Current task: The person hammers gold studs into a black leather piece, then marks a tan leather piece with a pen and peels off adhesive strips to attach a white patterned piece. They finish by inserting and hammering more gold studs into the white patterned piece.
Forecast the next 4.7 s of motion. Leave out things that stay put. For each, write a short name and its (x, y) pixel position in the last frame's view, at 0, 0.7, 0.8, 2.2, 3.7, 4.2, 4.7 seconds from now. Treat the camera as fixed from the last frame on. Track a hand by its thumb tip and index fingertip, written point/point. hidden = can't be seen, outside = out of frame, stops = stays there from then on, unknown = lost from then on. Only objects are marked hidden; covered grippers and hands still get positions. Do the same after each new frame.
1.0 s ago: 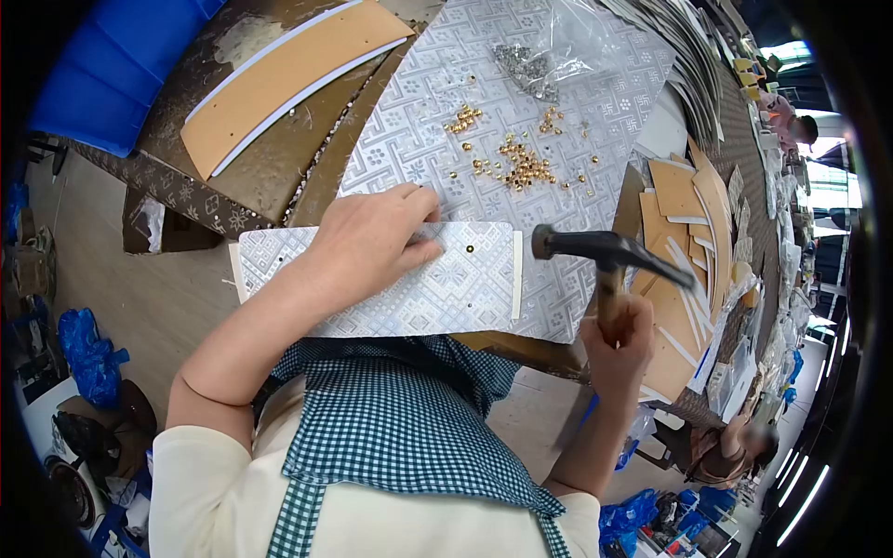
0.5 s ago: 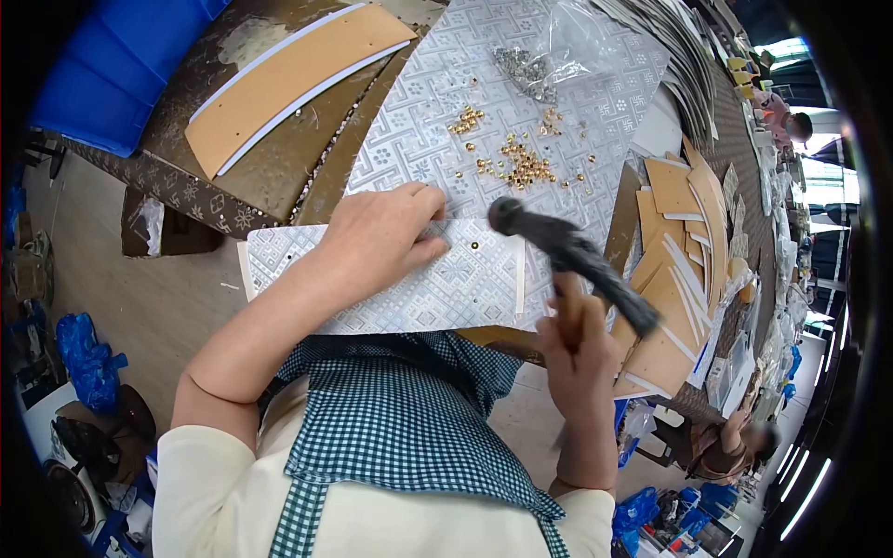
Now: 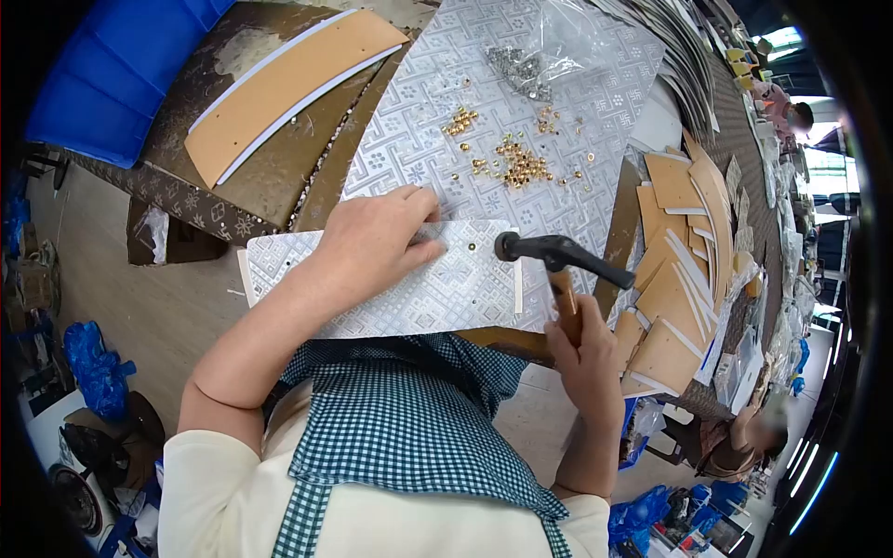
wooden-handled hammer: (560, 282) (620, 270) stops
white patterned piece: (388, 286) (387, 282) (376, 283) (343, 222) (397, 242) stops
left hand: (434, 253)/(427, 223) (421, 254)/(414, 226) (402, 258)/(396, 227) (334, 184)/(319, 166) (425, 218)/(413, 172) stops
right hand: (552, 325)/(564, 303) (502, 177)/(503, 173) (488, 163)/(492, 161) (482, 250)/(484, 242) (503, 235)/(523, 251) (562, 173)/(564, 169) (522, 132)/(521, 133)

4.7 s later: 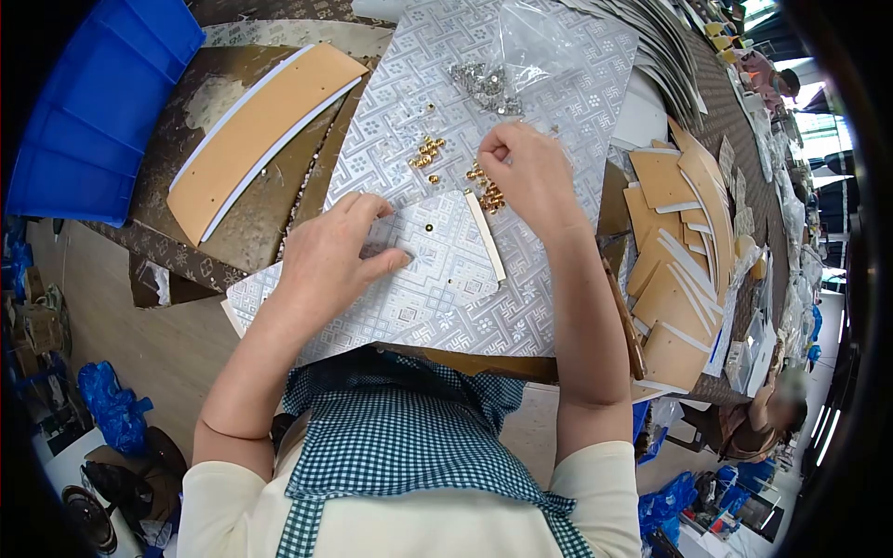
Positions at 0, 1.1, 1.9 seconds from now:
wooden-handled hammer: (613, 286) (605, 286) (526, 327)
right hand: (491, 153)/(492, 154) (604, 299)/(620, 284) (539, 348)/(549, 336)

